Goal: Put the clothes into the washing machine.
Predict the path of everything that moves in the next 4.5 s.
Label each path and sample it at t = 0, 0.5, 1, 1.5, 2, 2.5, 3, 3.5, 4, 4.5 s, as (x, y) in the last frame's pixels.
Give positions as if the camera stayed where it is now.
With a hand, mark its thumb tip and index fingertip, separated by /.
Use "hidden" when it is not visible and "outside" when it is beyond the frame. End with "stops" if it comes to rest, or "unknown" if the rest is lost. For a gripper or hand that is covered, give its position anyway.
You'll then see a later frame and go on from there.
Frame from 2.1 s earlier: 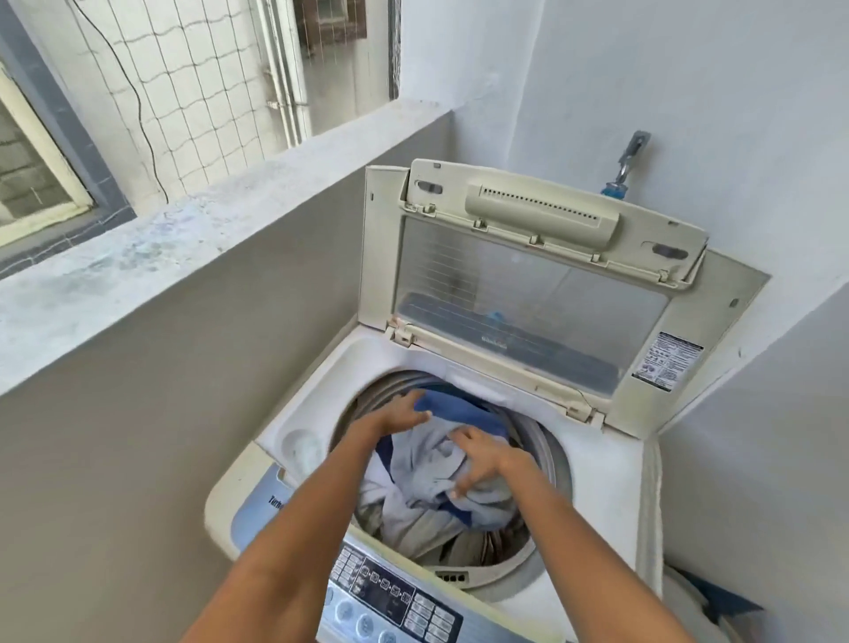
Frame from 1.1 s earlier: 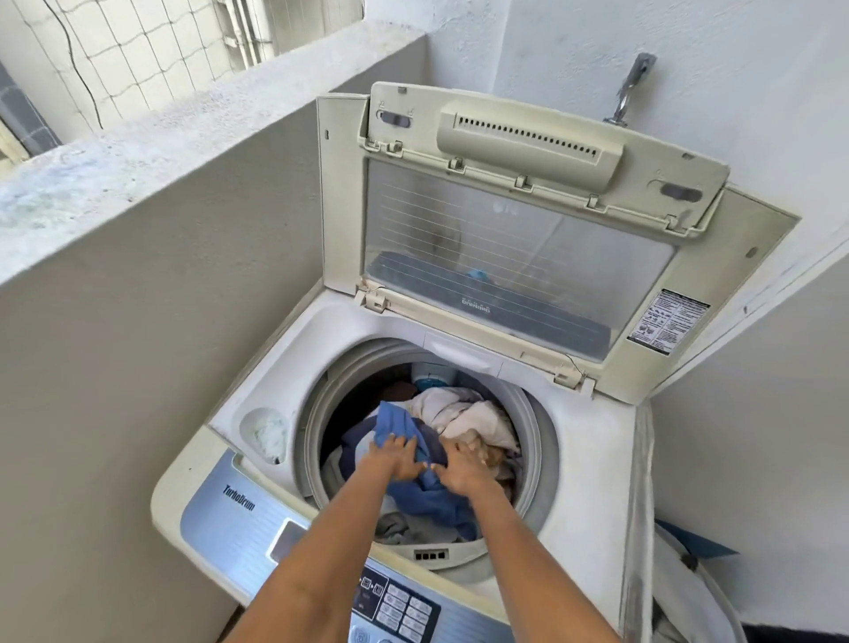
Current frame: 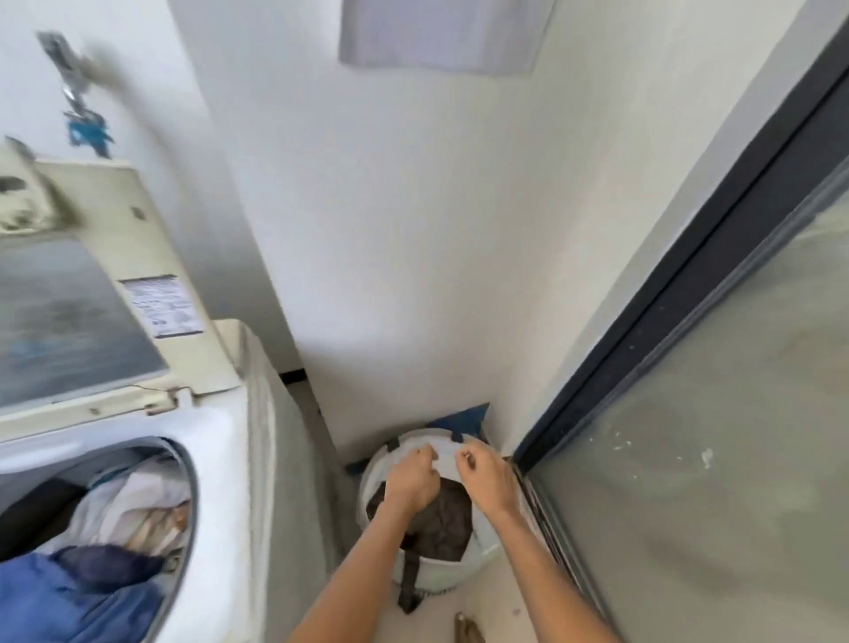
dark grey-brown garment: hidden (412, 565) (412, 565) (412, 565) (415, 579) (424, 542) (462, 453) (494, 355) (388, 317) outside
large beige sheet: (438, 521) (424, 504) (425, 498) (431, 486) (424, 508) (418, 512) stops
left hand: (431, 468)/(433, 453) (411, 501)/(394, 506) (388, 491)/(389, 497) (407, 444)/(410, 453) (399, 537)/(402, 497) (407, 527)/(404, 506) (450, 452)/(439, 436) (438, 281)/(447, 285) (322, 313)/(306, 288) unknown
right hand: (460, 454)/(461, 461) (449, 505)/(442, 500) (444, 504)/(437, 499) (440, 509)/(433, 505) (421, 568)/(433, 560) (427, 506)/(427, 503) (504, 379)/(506, 389) (544, 244)/(565, 247) (427, 172)/(427, 200) unknown

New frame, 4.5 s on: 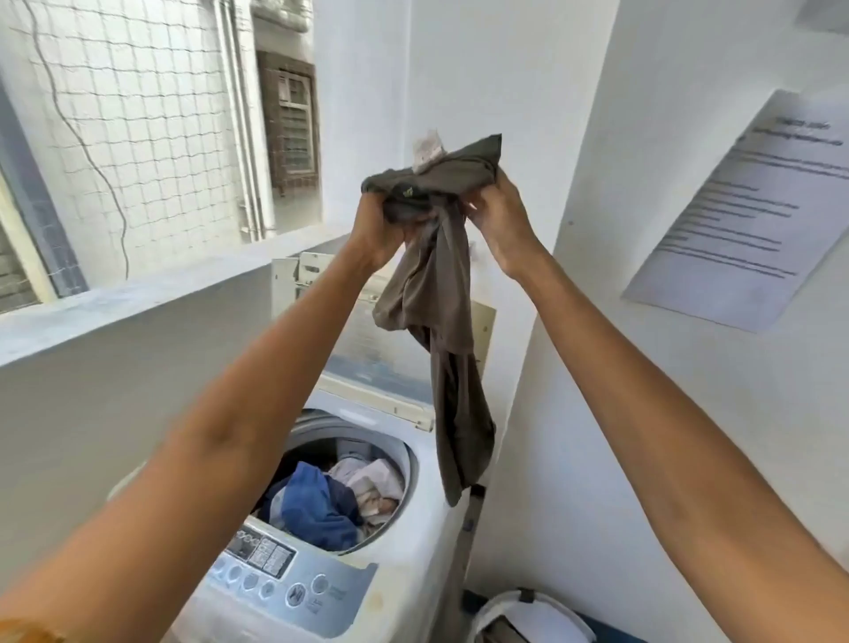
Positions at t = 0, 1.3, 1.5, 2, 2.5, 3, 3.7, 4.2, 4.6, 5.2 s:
dark grey-brown garment: (438, 278) (336, 458) stops
large beige sheet: (501, 631) (501, 631) (501, 631) (501, 631) (501, 631) outside (561, 627) (569, 605) (587, 585) (599, 485)
left hand: (400, 186)/(422, 183) (326, 497)/(323, 488) (323, 460)/(321, 463) (472, 433)/(476, 437) (559, 627)/(556, 634) outside (582, 568)/(579, 576) (560, 498)/(553, 508) (554, 481)/(550, 488) (684, 274)/(681, 276)
right hand: (470, 191)/(455, 170) (336, 501)/(343, 481) (342, 470)/(348, 463) (482, 420)/(485, 441) (593, 641)/outside outside (565, 629)/(581, 637) (634, 600)/(631, 604) (675, 548)/(672, 557) (706, 361)/(707, 381)

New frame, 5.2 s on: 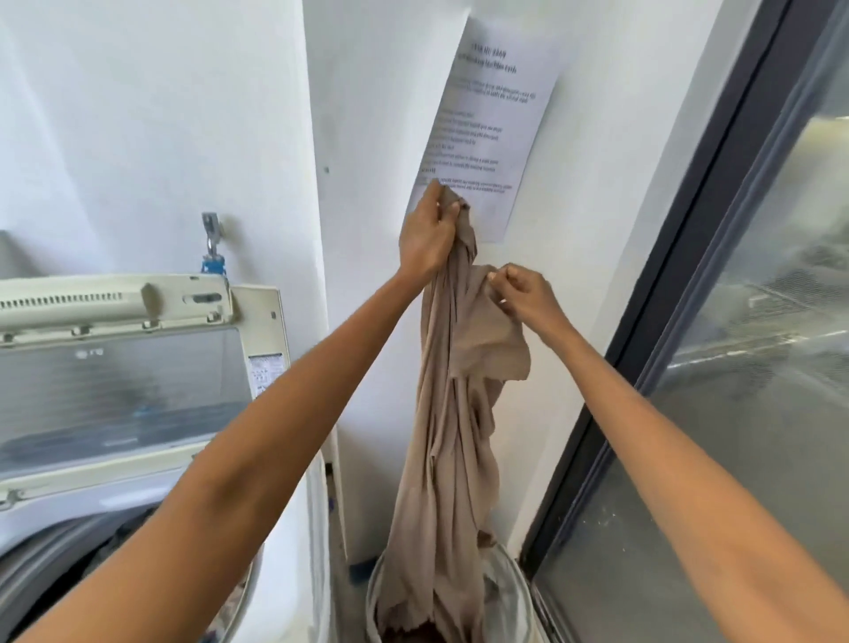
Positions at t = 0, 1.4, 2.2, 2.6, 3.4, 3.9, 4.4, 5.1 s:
large beige sheet: (451, 424) (475, 391) (472, 375) (496, 315) (475, 387) (464, 367) (483, 376) (455, 412)
left hand: (452, 205)/(449, 207) (435, 247)/(430, 254) (421, 283)/(403, 271) (424, 333)/(418, 341) (442, 220)/(428, 225) (396, 290)/(382, 283) (371, 288)/(381, 293) (417, 210)/(425, 198)
right hand: (487, 278)/(492, 295) (541, 296)/(545, 294) (476, 201)/(487, 199) (532, 111)/(543, 109) (471, 260)/(482, 226) (464, 176)/(481, 173) (512, 221)/(520, 206) (438, 253)/(443, 236)

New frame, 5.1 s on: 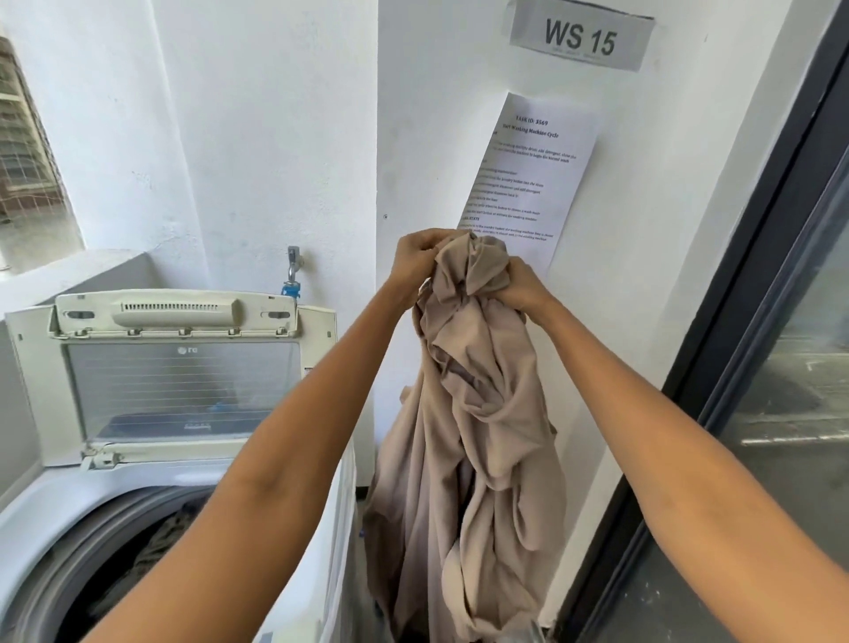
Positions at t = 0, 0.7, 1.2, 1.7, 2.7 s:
large beige sheet: (471, 437) (518, 389) (497, 436) (488, 378) (498, 411)
left hand: (453, 252)/(461, 243) (432, 326)/(434, 331) (494, 248)/(497, 249) (424, 382)/(416, 369) (480, 239)/(474, 245)
right hand: (470, 291)/(478, 276) (570, 232)/(577, 206) (500, 296)/(498, 266) (510, 228)/(519, 208) (497, 271)/(506, 230)

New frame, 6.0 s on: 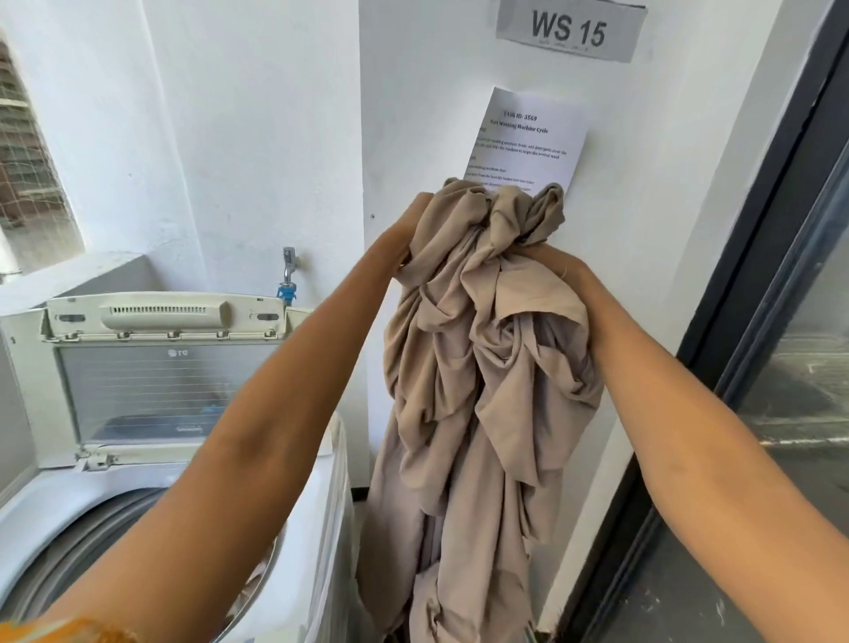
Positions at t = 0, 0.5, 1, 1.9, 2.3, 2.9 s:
large beige sheet: (480, 404) (487, 401) (495, 397) (485, 400) (505, 393) (491, 395)
left hand: (466, 222)/(462, 218) (380, 393)/(396, 389) (406, 256)/(411, 258) (390, 294)/(391, 278) (398, 309)/(404, 314) (431, 220)/(424, 218)

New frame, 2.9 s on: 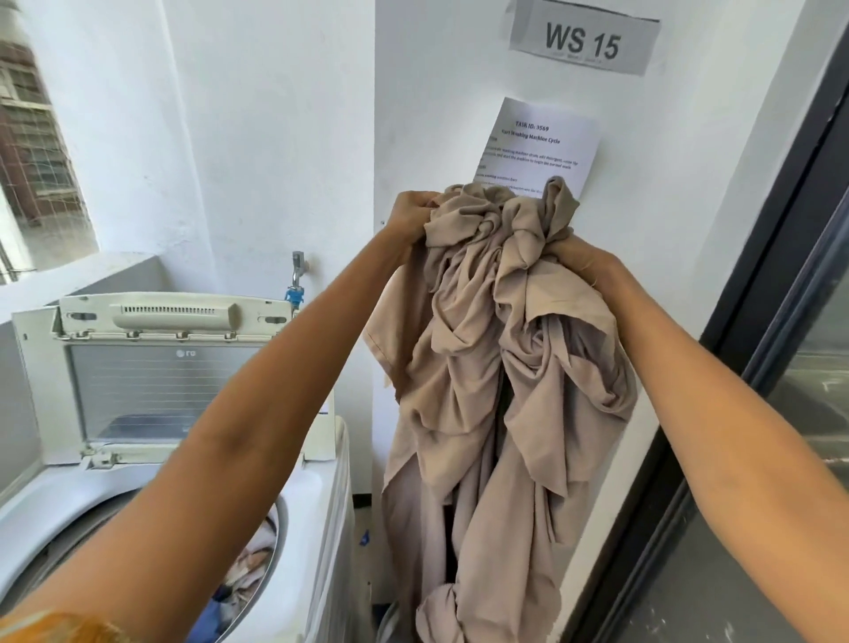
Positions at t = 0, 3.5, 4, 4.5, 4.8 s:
large beige sheet: (497, 404) (501, 351) (529, 392) (493, 403) (490, 418)
left hand: (441, 227)/(435, 225) (414, 444)/(421, 427) (415, 278)/(414, 284) (441, 204)/(460, 203) (449, 223)/(459, 222)

